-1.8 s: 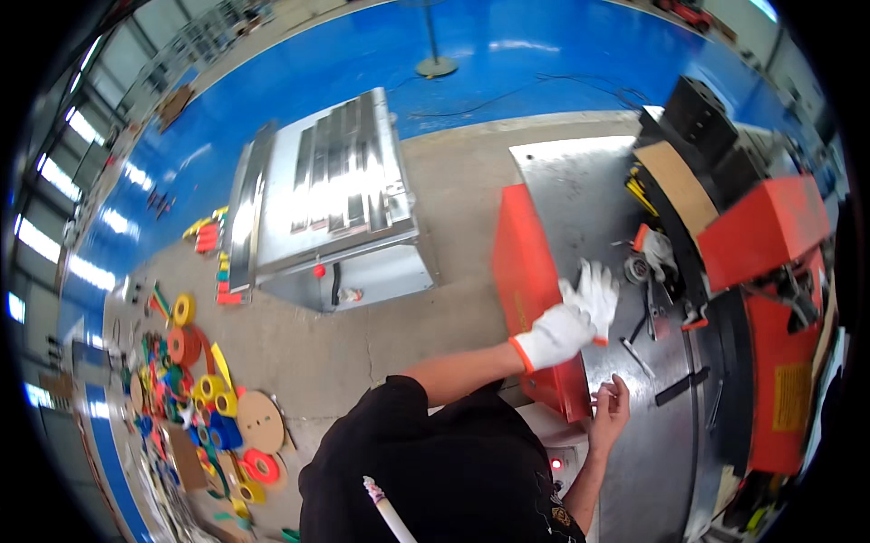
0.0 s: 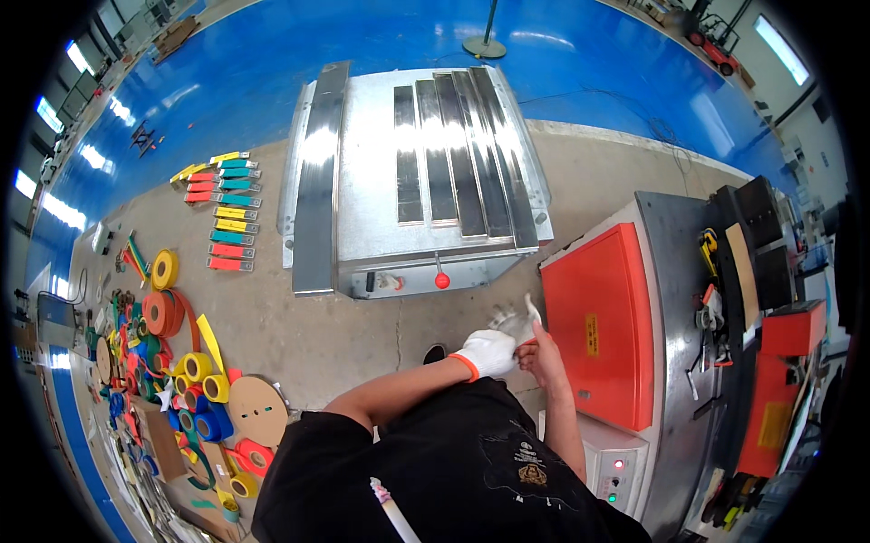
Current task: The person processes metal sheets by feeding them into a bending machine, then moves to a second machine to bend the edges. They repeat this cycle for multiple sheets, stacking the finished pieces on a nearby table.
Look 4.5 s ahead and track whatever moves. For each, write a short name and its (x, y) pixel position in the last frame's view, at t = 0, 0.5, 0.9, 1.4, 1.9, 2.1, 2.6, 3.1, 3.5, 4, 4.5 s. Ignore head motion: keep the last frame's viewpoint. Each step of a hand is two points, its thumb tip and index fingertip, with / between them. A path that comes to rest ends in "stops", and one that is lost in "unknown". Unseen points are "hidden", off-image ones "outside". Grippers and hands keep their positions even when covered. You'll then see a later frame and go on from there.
left hand: (512, 358)/(502, 355) (527, 337)/(516, 335) (542, 374)/(533, 369) (545, 374)/(542, 367) (560, 388)/(559, 383) (564, 385)/(563, 379) (560, 358)/(560, 353) (537, 218)/(534, 213) (468, 81)/(453, 67) (470, 90)/(462, 89) (477, 120)/(468, 106)
right hand: (541, 324)/(515, 342) (535, 333)/(525, 324) (568, 310)/(557, 294) (579, 312)/(571, 309) (577, 314)/(551, 313) (584, 305)/(552, 306) (571, 274)/(554, 279) (595, 271)/(588, 271) (517, 267)/(510, 270) (502, 261)/(504, 269) (510, 301)/(516, 309)

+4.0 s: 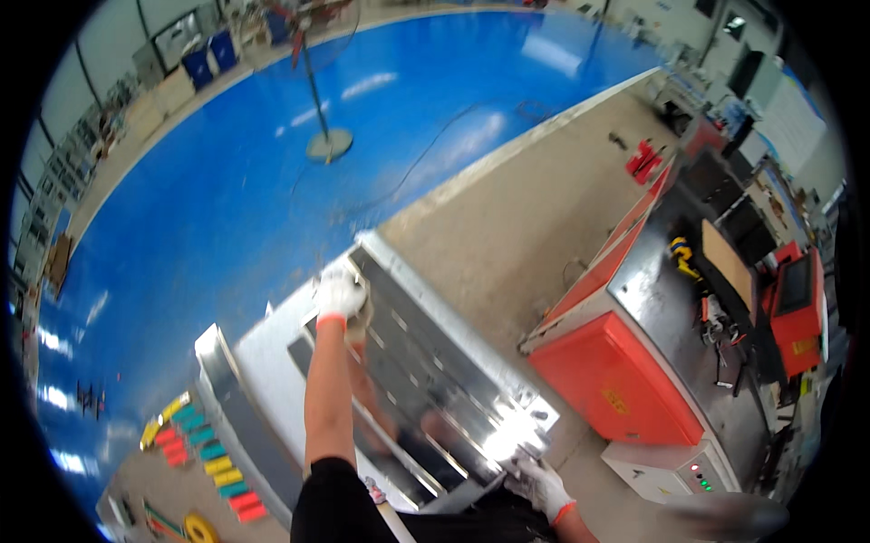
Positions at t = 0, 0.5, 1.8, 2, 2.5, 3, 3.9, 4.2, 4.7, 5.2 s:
short metal strip: (428, 373) (450, 397) (451, 357) (443, 361) (448, 362) (448, 362) (448, 362) (448, 362) hidden hidden
short metal strip: (412, 387) (412, 387) (412, 387) (412, 387) (404, 395) (419, 407) (459, 427) (461, 424) (453, 363) (443, 356)
left hand: (360, 281)/(349, 279) (399, 333)/(376, 319) (427, 321)/(425, 332) (422, 330)/(409, 341) (336, 295)/(309, 286) (366, 312)/(340, 309) (424, 387)/(421, 383) (420, 378)/(438, 376) (406, 308)/(422, 309) (323, 327)/(296, 313)
right hand: (524, 463)/(524, 455) (551, 486)/(557, 480) (536, 439)/(551, 427) (565, 435)/(590, 419) (503, 474)/(504, 473) (514, 480)/(514, 473) (549, 502)/(553, 491) (558, 502)/(561, 488) (541, 444)/(544, 432) (518, 483)/(518, 482)

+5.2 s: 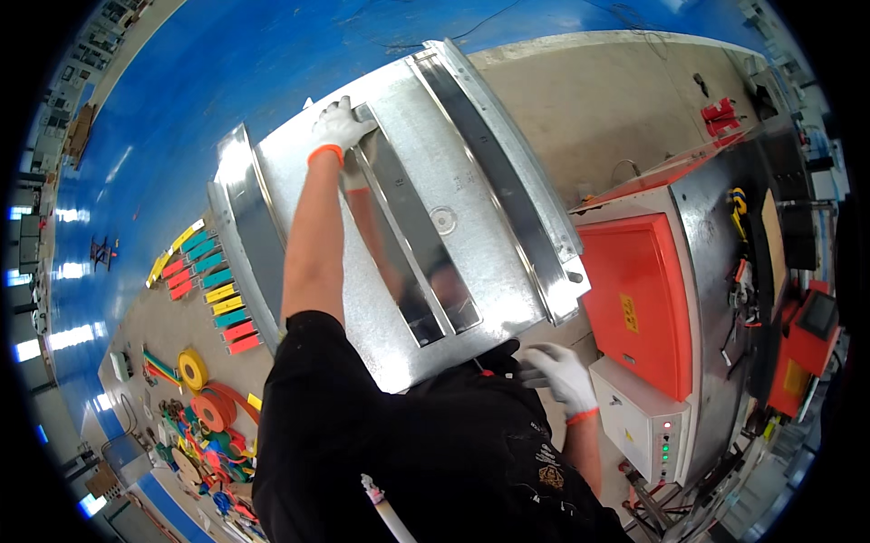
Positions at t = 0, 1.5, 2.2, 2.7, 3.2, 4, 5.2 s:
lit cigarette: (386, 512) (386, 512) (386, 512) (386, 512) (386, 512) outside outside
short metal strip: (415, 224) (505, 232) (508, 189) (511, 193) (511, 193) (511, 193) hidden
short metal strip: (385, 247) (385, 247) (385, 247) (393, 245) (464, 219) outside hidden
left hand: (375, 123)/(349, 106) (481, 161)/(493, 167) (484, 140)/(459, 156) (403, 214)/(364, 197) (452, 187)/(421, 164) outside outside
right hand: (534, 349)/(532, 349) (559, 345)/(565, 329) (599, 285)/(620, 273) (566, 354)/(579, 344) (568, 369)/(574, 358) (538, 487)/(539, 469) outside/(552, 538)

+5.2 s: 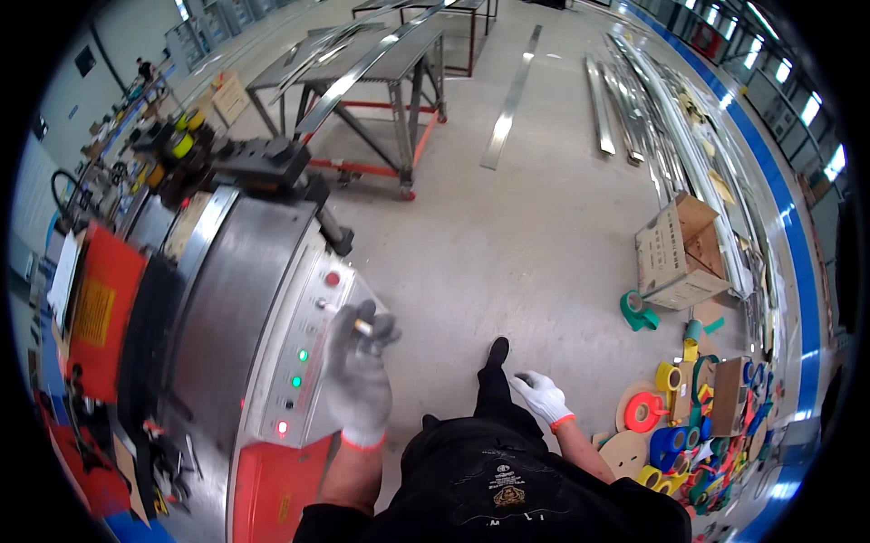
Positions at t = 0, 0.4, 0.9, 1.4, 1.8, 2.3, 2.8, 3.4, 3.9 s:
lit cigarette: (348, 319) (356, 272) (361, 244) (240, 137) (229, 153) (229, 161) (226, 170) (228, 167) (234, 159)
left hand: (349, 360)/(359, 315) (397, 373)/(398, 370) (384, 234)/(371, 234) (245, 142)/(226, 154) (243, 152)/(223, 167) (243, 157)/(223, 171) (241, 161)/(224, 175) (249, 152)/(232, 165) (257, 139)/(241, 151)
right hand: (514, 379)/(518, 377) (573, 369)/(582, 384) (528, 234)/(533, 246) (511, 205)/(523, 217) (496, 168)/(507, 180) (475, 145)/(485, 154) (483, 152)/(494, 162) (479, 151)/(489, 159) (479, 158)/(485, 159)

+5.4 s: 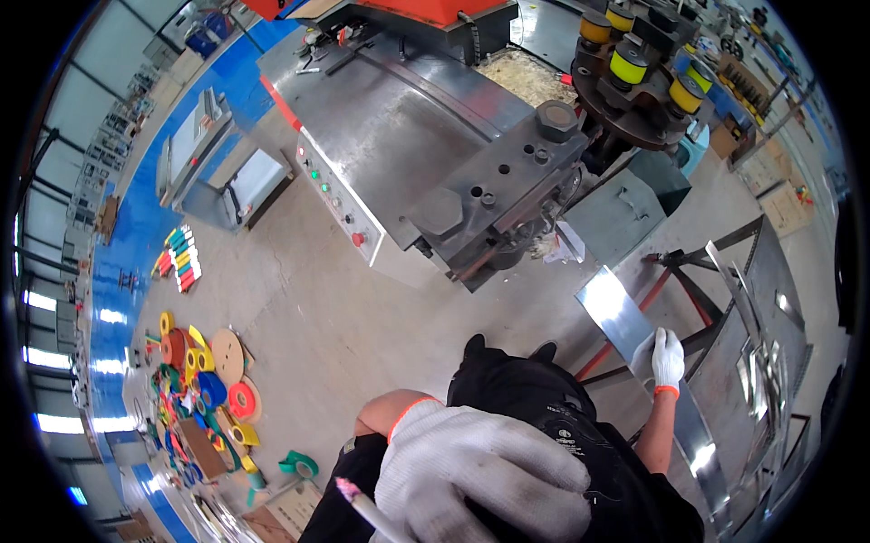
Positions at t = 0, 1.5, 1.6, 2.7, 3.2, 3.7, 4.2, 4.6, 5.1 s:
lit cigarette: (371, 513) (477, 440) stops
long shiny metal bar: (677, 400) (661, 402) (658, 399) (594, 308) (556, 272) (545, 246) (556, 275) (557, 257) (552, 259)
left hand: outside (604, 328)/(597, 337) (600, 323)/(594, 332) (593, 302)/(592, 303) (585, 300)/(581, 299) (571, 267)/(577, 267) (591, 305)/(588, 303) (561, 244)/(567, 248) (582, 276)/(581, 271)
right hand: (663, 330)/(665, 333) (669, 337)/(661, 369) (666, 334)/(659, 366) (650, 315)/(650, 342) (653, 348)/(664, 347) (599, 246)/(599, 261) (682, 366)/(672, 394) (656, 309)/(649, 341) (674, 346)/(668, 375)

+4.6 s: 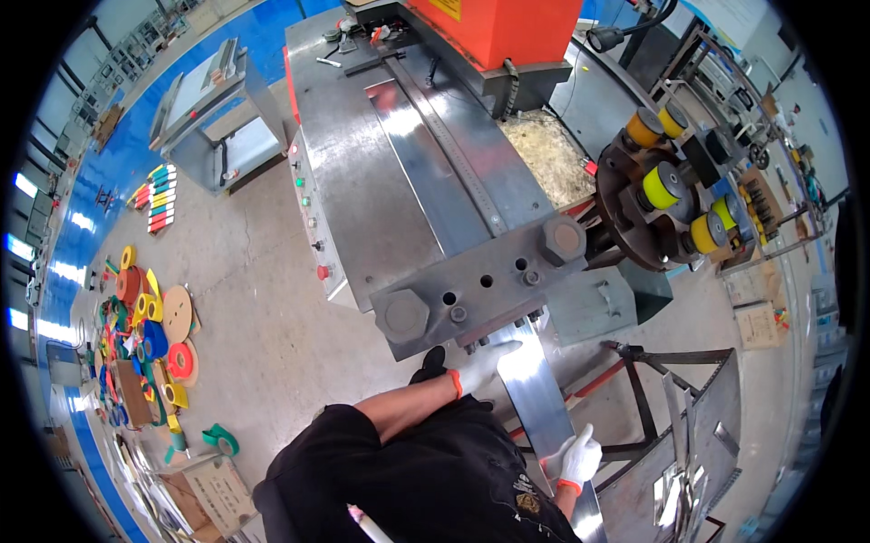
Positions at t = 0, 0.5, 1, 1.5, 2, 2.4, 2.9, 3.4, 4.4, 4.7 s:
long shiny metal bar: (514, 346) (510, 341) (508, 343) (513, 342) (510, 339) (508, 345) (511, 343) (544, 406) (587, 511) (582, 505)
left hand: (521, 345)/(526, 347) (531, 377)/(532, 368) (523, 355)/(521, 353) (516, 339)/(517, 340) (525, 357)/(522, 353) (525, 352)/(516, 351) (525, 350)/(522, 350) (523, 345)/(521, 345) (518, 357)/(515, 350) (515, 353)/(512, 347)
right hand: (592, 424)/(577, 447) (599, 456)/(585, 477) (596, 447)/(581, 469) (595, 434)/(580, 459) (589, 457)/(603, 458) (585, 459)/(593, 462) (593, 430)/(579, 453) (587, 416)/(578, 433) (578, 413)/(566, 431) (580, 415)/(563, 436)

